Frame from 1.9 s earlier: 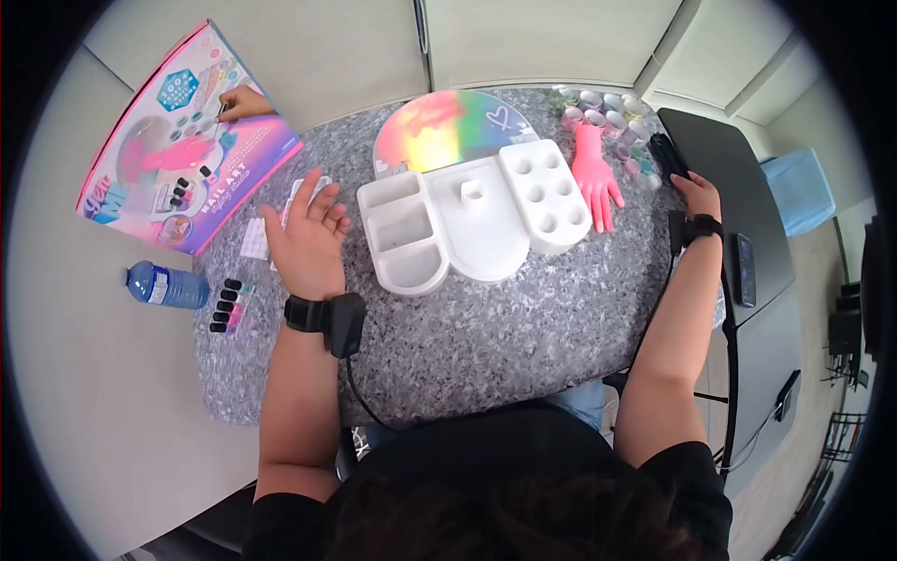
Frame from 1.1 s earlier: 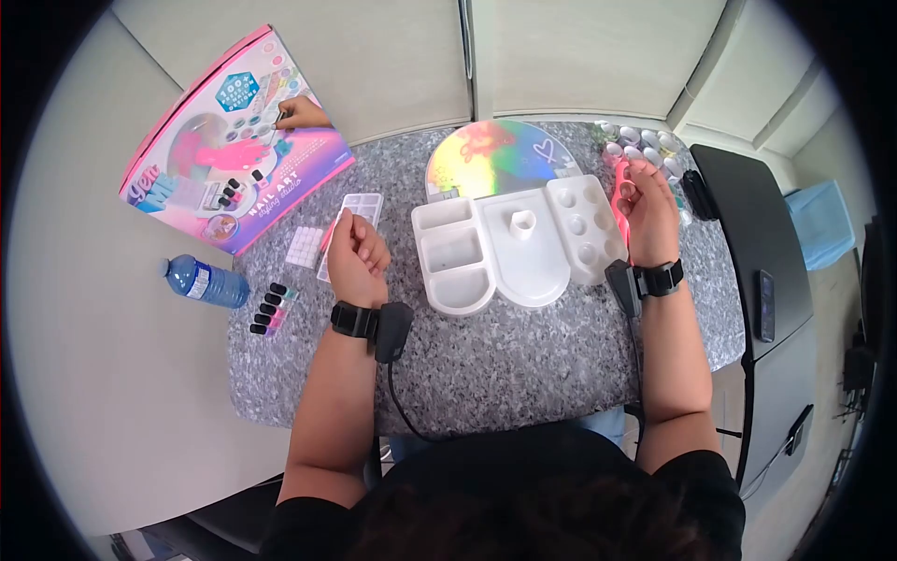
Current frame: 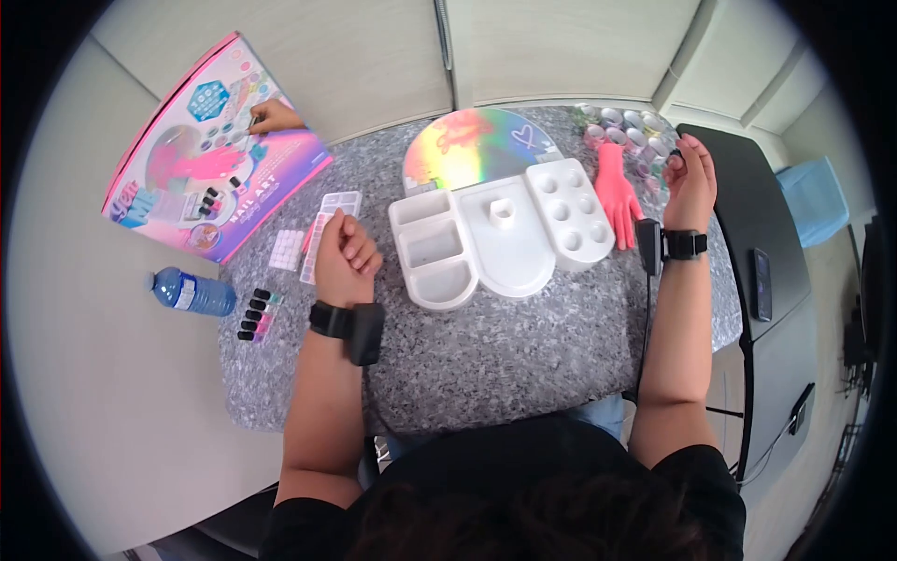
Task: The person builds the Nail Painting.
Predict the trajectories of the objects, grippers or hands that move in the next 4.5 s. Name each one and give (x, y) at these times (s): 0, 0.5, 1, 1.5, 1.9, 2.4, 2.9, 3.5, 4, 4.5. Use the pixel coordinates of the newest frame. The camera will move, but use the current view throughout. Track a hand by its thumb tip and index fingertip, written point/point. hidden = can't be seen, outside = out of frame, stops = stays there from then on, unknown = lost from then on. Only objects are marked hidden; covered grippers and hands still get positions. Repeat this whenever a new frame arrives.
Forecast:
green glitter pot: hidden hidden hidden hidden hidden (631, 141) (574, 177) stops
left hand: (337, 204)/(346, 228) (353, 208)/(359, 223) (355, 211)/(365, 223) (332, 213)/(363, 197) (369, 212)/(376, 200) (399, 238)/(388, 198) stops
right hand: (684, 140)/(682, 132) (642, 169)/(644, 152) (566, 181)/(557, 164) (552, 191)/(547, 175) (646, 159)/(657, 144) (632, 149)/(632, 132) (585, 183)/(579, 164) (653, 189)/(648, 172) (571, 217)/(567, 198) (655, 169)/(662, 156)

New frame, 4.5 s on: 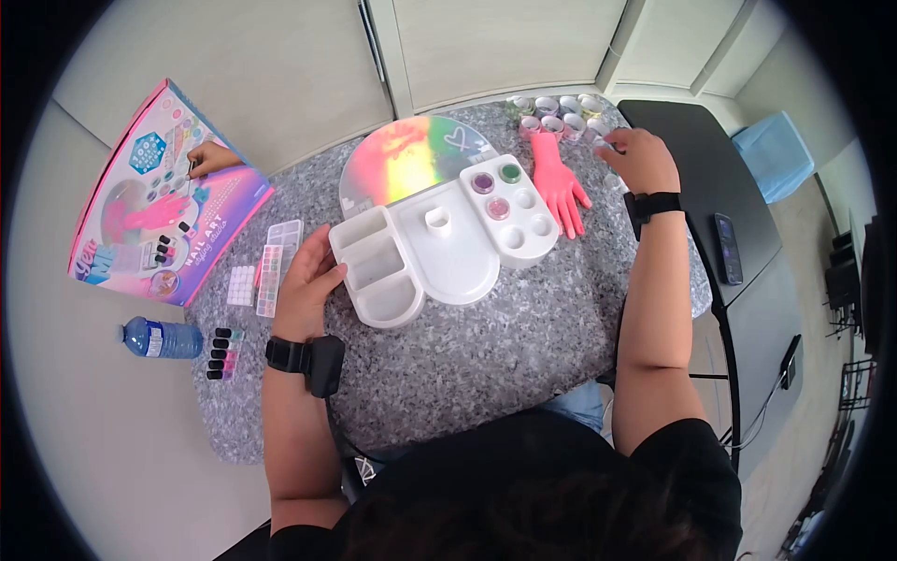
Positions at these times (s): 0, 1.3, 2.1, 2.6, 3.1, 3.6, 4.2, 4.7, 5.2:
silver glitter pot: hidden hidden (524, 233) (498, 250) stops
white glitter pot: (625, 182) (625, 182) (625, 182) (625, 182) (605, 171) (543, 224) (542, 226) (526, 243) (526, 243)
left hand: (341, 262)/(328, 222) (343, 263)/(329, 224) (343, 262)/(328, 224) (343, 262)/(328, 223) (344, 262)/(329, 224) (347, 262)/(329, 223) (348, 261)/(331, 220) (227, 299)/(197, 270) (222, 373)/(202, 363)
right hand: (595, 151)/(602, 137) (612, 175)/(597, 158) (537, 249)/(525, 220) (544, 229)/(536, 201) (612, 176)/(612, 160) (549, 232)/(544, 214) (552, 230)/(548, 210) (536, 256)/(529, 229) (531, 257)/(527, 233)

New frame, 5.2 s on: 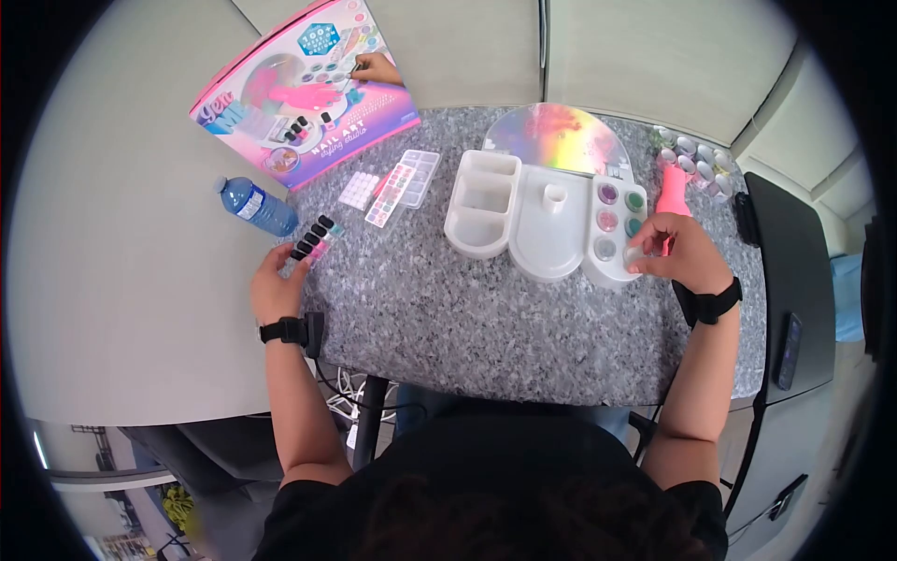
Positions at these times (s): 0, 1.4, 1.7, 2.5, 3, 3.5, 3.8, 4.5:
pink nail polish bottle: (308, 250) (308, 250) (308, 250) (471, 214) stops
hot pink nail polish bottle: (315, 243) (315, 243) (315, 243) (315, 243) (315, 243) (312, 242) (352, 219) (487, 220)
left hand: (304, 258)/(289, 243) (361, 226)/(344, 190) (308, 257)/(291, 243) (464, 219)/(467, 204) (441, 213)/(430, 180) (317, 240)/(302, 236) (352, 223)/(338, 209) (490, 225)/(480, 196)
right hand: (635, 269)/(639, 246) (636, 266)/(640, 245) (636, 265)/(639, 245) (629, 263)/(633, 238) (609, 224)/(611, 214) (610, 217)/(610, 207) (609, 222)/(608, 209) (605, 226)/(605, 212)

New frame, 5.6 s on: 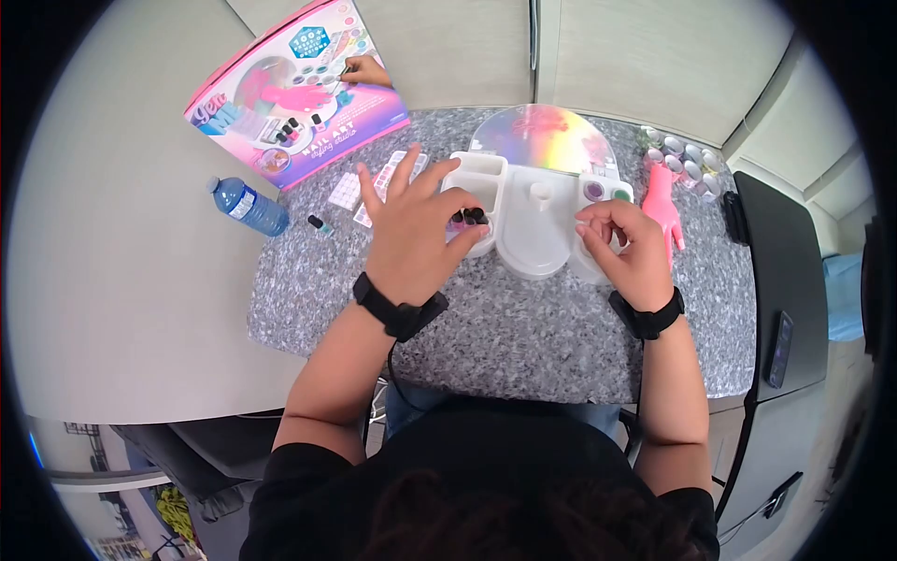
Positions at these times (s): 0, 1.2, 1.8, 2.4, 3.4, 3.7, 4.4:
teal nail polish bottle: (320, 226) (344, 224) (461, 228) (462, 219) (463, 231) stops
green patterned nail foil roll: (652, 136) (652, 136) (652, 136) (652, 136) (640, 110) (546, 297) (542, 308)
dark patterned nail foil roll: (673, 143) (673, 143) (673, 143) (673, 143) (653, 116) (563, 278) (582, 294)
left hand: (480, 229)/(472, 212) (339, 222)/(329, 218) (453, 229)/(452, 212) (482, 214)/(468, 201) (449, 206)/(478, 202) (476, 215)/(512, 235) (527, 300)/(516, 296)
right hand: (584, 230)/(583, 215) (591, 231)/(590, 215) (586, 232)/(586, 218) (596, 222)/(597, 208) (656, 113)/(656, 114) (589, 294)/(576, 286) (583, 318)/(581, 300)

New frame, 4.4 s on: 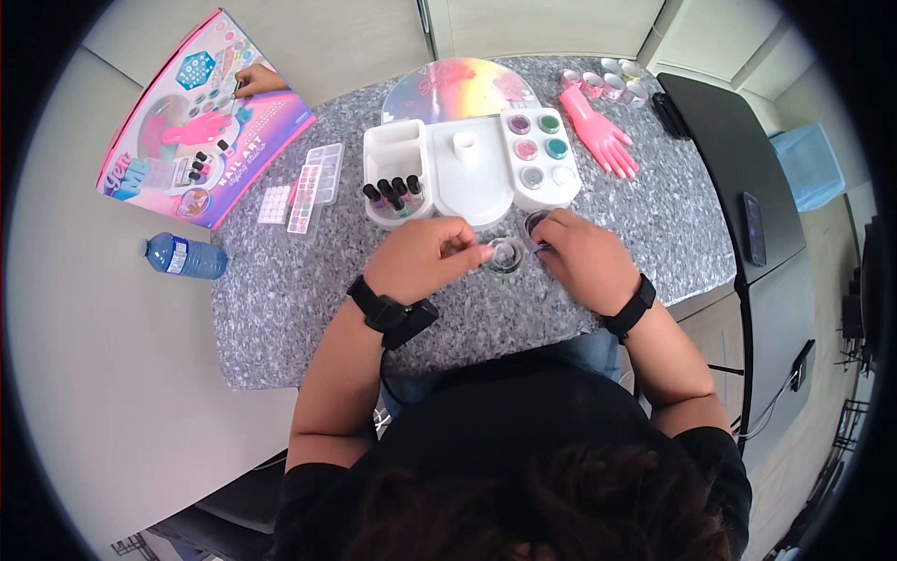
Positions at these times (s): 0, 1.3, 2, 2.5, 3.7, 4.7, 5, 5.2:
green patterned nail foil roll: (502, 255) (473, 251) (486, 275) stops
dark patterned nail foil roll: (538, 229) (493, 265) (491, 279) (493, 268) stops
silver patterned nail foil roll: (610, 66) (610, 66) (610, 66) (610, 66) (573, 222) (509, 266) (494, 262) (485, 259)
gold patterned nail foil roll: (632, 70) (632, 70) (632, 70) (632, 70) (582, 215) (574, 230) stops
left hand: (484, 252)/(472, 252) (476, 281)/(460, 232) (489, 301)/(487, 235) (493, 296)/(484, 249) (470, 235)/(457, 227) (486, 284)/(496, 264) (463, 276)/(457, 266) (456, 288)/(448, 267)
right hand: (548, 253)/(540, 236) (514, 295)/(504, 280) (515, 307)/(500, 300) (572, 206)/(553, 184) (577, 249)/(580, 245) (538, 297)/(519, 286) (534, 300)/(523, 292) (527, 303)/(519, 295)

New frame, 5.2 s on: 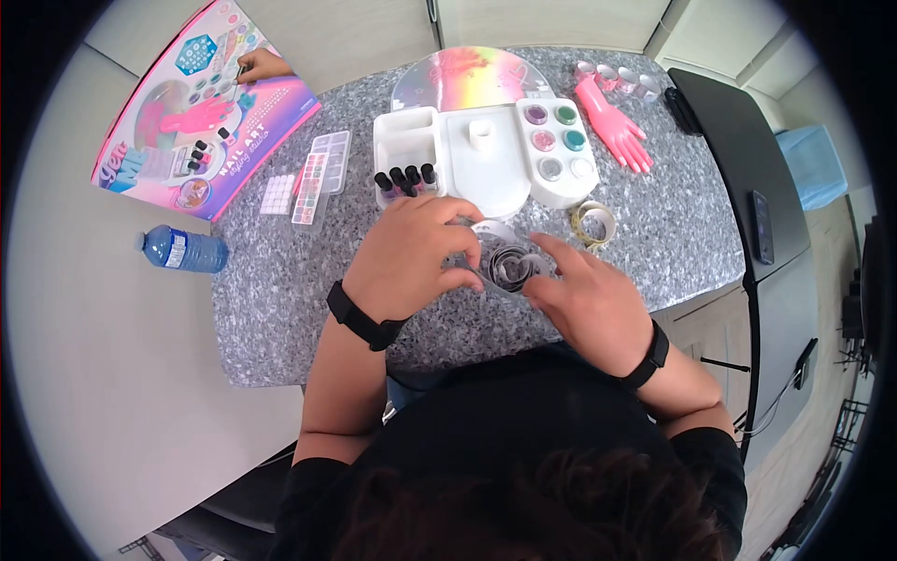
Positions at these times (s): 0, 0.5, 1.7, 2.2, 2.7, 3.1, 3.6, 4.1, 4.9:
green patterned nail foil roll: (510, 269) (509, 261) (505, 263) (503, 265) (509, 270) (513, 273) (513, 273) (506, 298) (514, 248)
dark patterned nail foil roll: (513, 268) (512, 261) (508, 263) (506, 265) (511, 270) (512, 272) (514, 275) (506, 298) (500, 249)
silver patterned nail foil roll: (503, 252) (510, 258) (504, 263) (503, 266) (508, 270) (509, 271) (511, 273) (504, 298) (527, 248)
gold patterned nail foil roll: (594, 224) (594, 224) (594, 224) (594, 224) (587, 224) (524, 259) (510, 273) (502, 295) (538, 248)
left hand: (472, 282)/(465, 260) (493, 268)/(475, 249) (501, 280)/(499, 227) (500, 279)/(504, 221) (516, 288)/(516, 227) (507, 290)/(509, 261) (482, 295)/(468, 263) (486, 315)/(481, 267) (497, 271)/(501, 186)
right hand: (546, 298)/(538, 290) (541, 290)/(538, 273) (537, 259)/(534, 238) (531, 268)/(527, 233) (592, 239)/(598, 220) (551, 286)/(537, 277) (545, 301)/(547, 291) (541, 310)/(534, 290) (532, 261)/(522, 210)

